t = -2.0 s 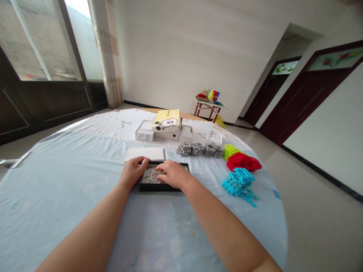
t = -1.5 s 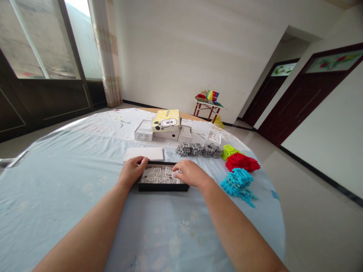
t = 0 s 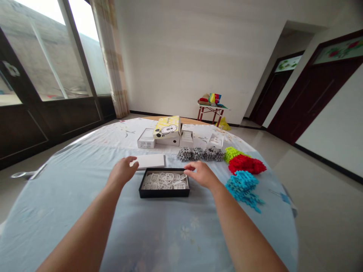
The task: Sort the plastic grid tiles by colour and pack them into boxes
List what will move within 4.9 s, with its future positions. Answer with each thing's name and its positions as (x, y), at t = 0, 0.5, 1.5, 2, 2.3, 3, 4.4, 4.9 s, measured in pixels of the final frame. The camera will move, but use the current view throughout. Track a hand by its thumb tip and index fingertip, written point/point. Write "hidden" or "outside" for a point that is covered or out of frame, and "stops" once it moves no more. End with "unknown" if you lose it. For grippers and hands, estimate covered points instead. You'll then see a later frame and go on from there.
black box: (164, 184) (164, 184) (164, 184) (164, 184) (164, 184) (164, 188) (236, 138) (235, 142)
flat white lid: (149, 161) (147, 160) (166, 176) (166, 178) (165, 178) (165, 178) (241, 133) (238, 139)
left hand: (138, 163)/(136, 159) (137, 170)/(136, 153) (151, 188)/(156, 167) (152, 190)/(157, 168) (151, 190)/(157, 168) (144, 161)/(145, 163) unknown
right hand: (186, 172)/(184, 170) (193, 168)/(191, 168) (186, 168)/(186, 162) (181, 181)/(182, 167) (181, 181)/(182, 167) (186, 202)/(178, 168) (239, 142)/(252, 139) (234, 143)/(245, 141)

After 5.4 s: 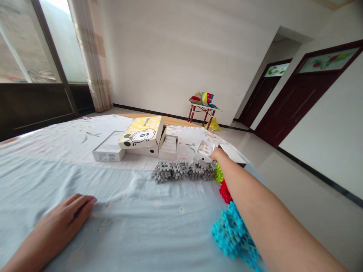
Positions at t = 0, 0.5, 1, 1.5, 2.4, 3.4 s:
white open box: (205, 152) (209, 138) (145, 206) (130, 223) (128, 225) (133, 220)
white moulded insert tray: (205, 149) (209, 135) (146, 201) (132, 213) (129, 216) (110, 182)
left hand: (95, 206)/(97, 204) (98, 205)/(101, 204) (96, 209)/(105, 189) (111, 236)/(114, 186) (112, 235)/(116, 187) (108, 213)/(119, 200)
right hand: (211, 157)/(213, 155) (223, 141)/(221, 137) (172, 185)/(167, 182) (146, 221)/(149, 198) (151, 225)/(144, 196) (127, 180)/(129, 165)

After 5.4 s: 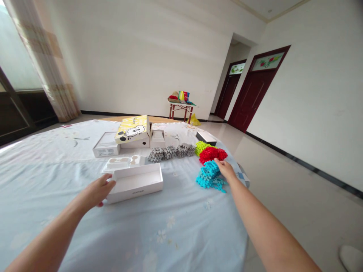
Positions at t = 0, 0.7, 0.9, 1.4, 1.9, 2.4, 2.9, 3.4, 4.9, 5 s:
small bunch of blue grid tiles: hidden hidden hidden hidden (210, 182) (208, 171) (131, 178) (124, 186) (122, 176) (121, 175)
pile of blue grid tiles: (210, 175) (199, 178) (194, 179) (184, 182) (177, 181) stops
right hand: (216, 160)/(216, 165) (205, 164)/(209, 167) (201, 166)/(206, 167) (192, 167)/(196, 166) (209, 192)/(209, 180) (202, 176)/(204, 167) (129, 189)/(125, 172) (128, 189)/(127, 181) (120, 179)/(123, 173) (120, 178)/(122, 171)

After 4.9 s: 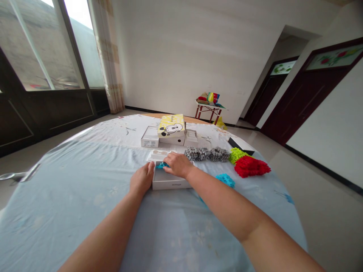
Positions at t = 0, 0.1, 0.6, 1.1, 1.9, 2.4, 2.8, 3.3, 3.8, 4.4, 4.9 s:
few blue grid tiles: hidden hidden hidden hidden (218, 184) (213, 181) (212, 183) (210, 186) (210, 184) (180, 168) (176, 175)
right hand: (164, 168)/(165, 163) (164, 167)/(164, 161) (165, 169)/(167, 162) (206, 165)/(204, 160) (223, 196)/(211, 177) (209, 190)/(206, 174) (212, 196)/(205, 175) (211, 202)/(204, 179) (211, 196)/(201, 177) (180, 179)/(175, 158) (179, 178)/(173, 160)

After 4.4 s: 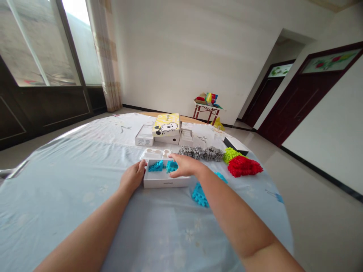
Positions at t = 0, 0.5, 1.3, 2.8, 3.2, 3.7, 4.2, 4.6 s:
few blue grid tiles: (172, 167) (169, 174) (155, 173) stops
stack of blue grid tiles: (200, 196) (200, 196) (200, 196) (199, 192) (198, 192) (201, 178) (171, 169) (169, 173)
right hand: (172, 178)/(167, 157) (171, 177)/(166, 159) (163, 175)/(158, 169) (202, 205)/(193, 185) (201, 204)/(193, 185) (204, 189)/(194, 166) (175, 178)/(163, 163) (175, 175)/(166, 166)

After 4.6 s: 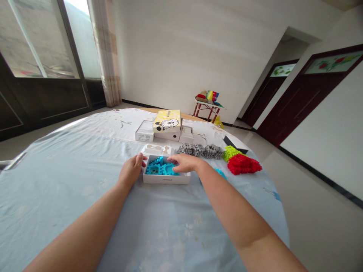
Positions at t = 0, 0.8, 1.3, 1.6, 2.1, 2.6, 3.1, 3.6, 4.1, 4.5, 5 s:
handful of blue grid tiles: hidden (213, 173) (214, 173) (215, 168) (210, 174) (209, 175) (173, 163) (154, 168) stops
pile of blue grid tiles: (220, 175) (220, 175) (220, 175) (220, 175) (220, 175) (220, 175) (220, 175) (220, 175) (220, 175) (220, 175) (214, 179)
right hand: (175, 171)/(166, 162) (212, 173)/(209, 160) (216, 181)/(208, 164) (215, 177)/(209, 159) (212, 184)/(204, 167) (213, 183)/(203, 167) (174, 174)/(169, 154) (157, 169)/(156, 156) (168, 165)/(162, 161) (206, 174)/(202, 162) (209, 187)/(202, 169)

